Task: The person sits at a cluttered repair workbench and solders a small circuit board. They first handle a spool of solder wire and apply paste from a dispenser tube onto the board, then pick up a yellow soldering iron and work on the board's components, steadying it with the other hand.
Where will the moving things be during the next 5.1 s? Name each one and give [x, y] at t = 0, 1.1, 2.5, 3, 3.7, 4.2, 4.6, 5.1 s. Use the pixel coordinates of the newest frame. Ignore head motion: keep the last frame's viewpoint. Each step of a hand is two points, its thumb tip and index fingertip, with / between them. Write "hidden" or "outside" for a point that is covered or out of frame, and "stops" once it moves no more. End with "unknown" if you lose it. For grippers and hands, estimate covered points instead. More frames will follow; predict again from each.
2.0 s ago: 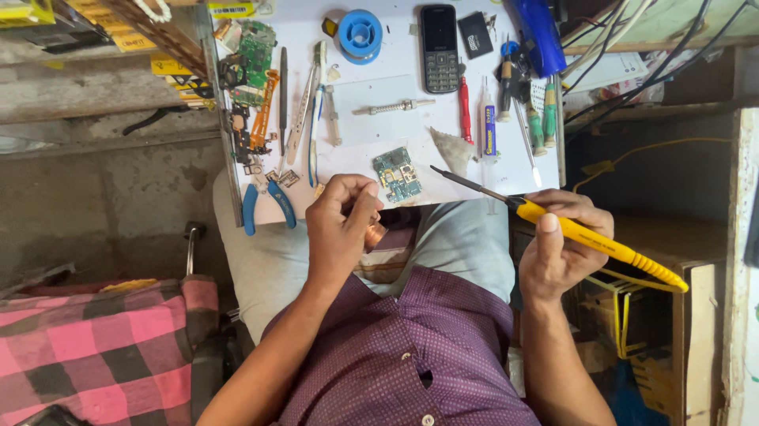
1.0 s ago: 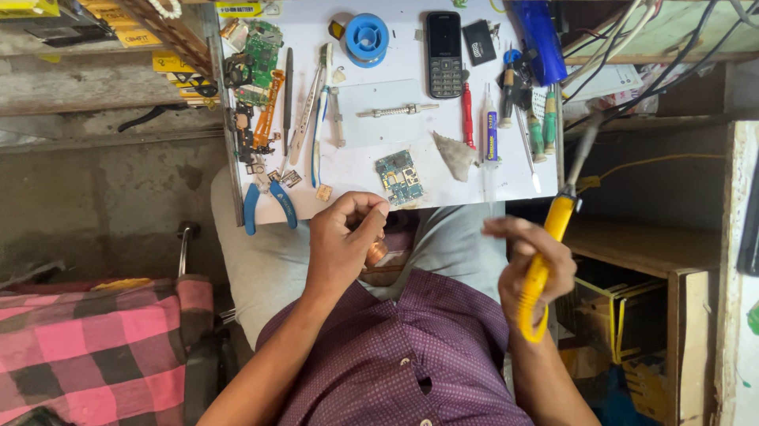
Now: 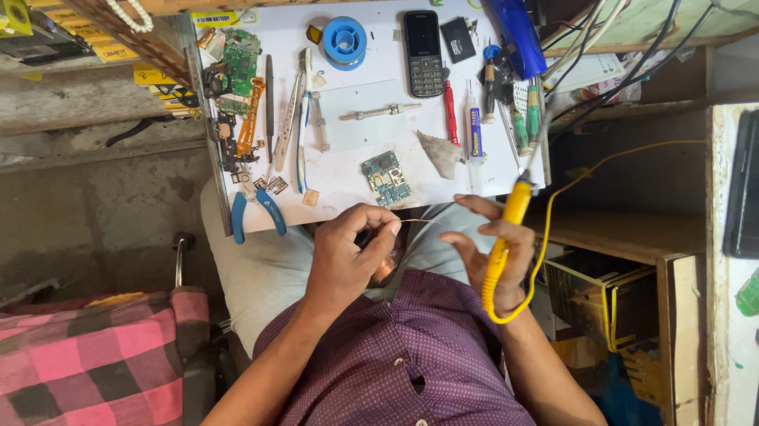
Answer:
yellow soldering iron: [514, 215] [474, 220] [541, 229] [493, 241] [487, 247] stops
small copper wire spool: [383, 269] [387, 279] [368, 244] stops
left hand: [393, 226]/[390, 222] [406, 240]/[407, 237] [371, 199]/[370, 199] stops
right hand: [445, 231]/[488, 228] [425, 238]/[457, 236] [510, 224]/[540, 206] [455, 229]/[471, 219] [443, 232]/[458, 223] stops

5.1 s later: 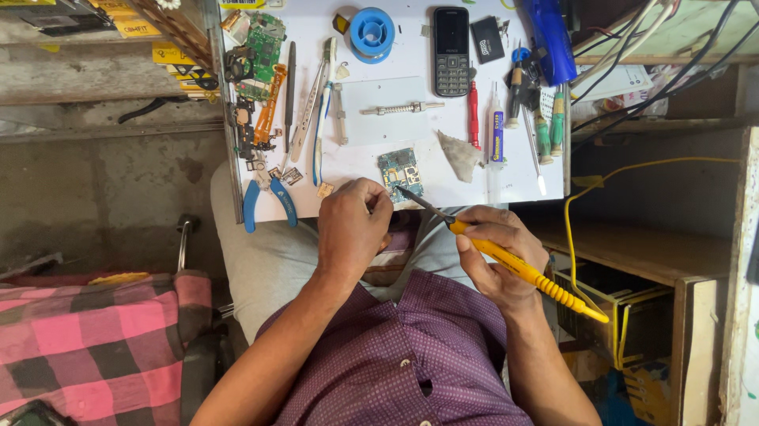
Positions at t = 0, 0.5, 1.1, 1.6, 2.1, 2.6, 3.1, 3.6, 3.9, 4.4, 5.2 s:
yellow soldering iron: [499, 253] [489, 248] [505, 227] [530, 245] [518, 246] [499, 249] [497, 249] [490, 245] [489, 240] [531, 252] [520, 270]
small copper wire spool: [383, 243] [383, 241] [383, 240] [380, 241] [378, 240] [380, 239] [381, 239] [382, 243] [380, 243] [374, 238] [351, 223]
right hand: [456, 235]/[472, 227] [442, 231]/[457, 221] [453, 210]/[466, 202] [489, 228]/[507, 222] [480, 230]/[497, 224] [459, 233]/[476, 227] [457, 233]/[474, 227] [440, 225]/[454, 217] [438, 220]/[454, 212] [493, 231]/[515, 230] [485, 251]/[502, 249]

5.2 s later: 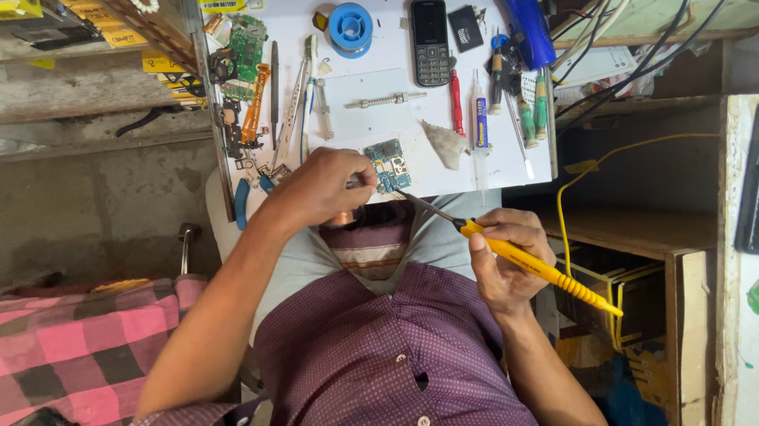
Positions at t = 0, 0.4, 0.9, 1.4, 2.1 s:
yellow soldering iron: [508, 251] [495, 259] [488, 258] [483, 257] [473, 256]
right hand: [472, 235]/[489, 232] [461, 241]/[478, 239] [455, 240]/[471, 238] [451, 238]/[467, 236] [432, 239]/[449, 235]

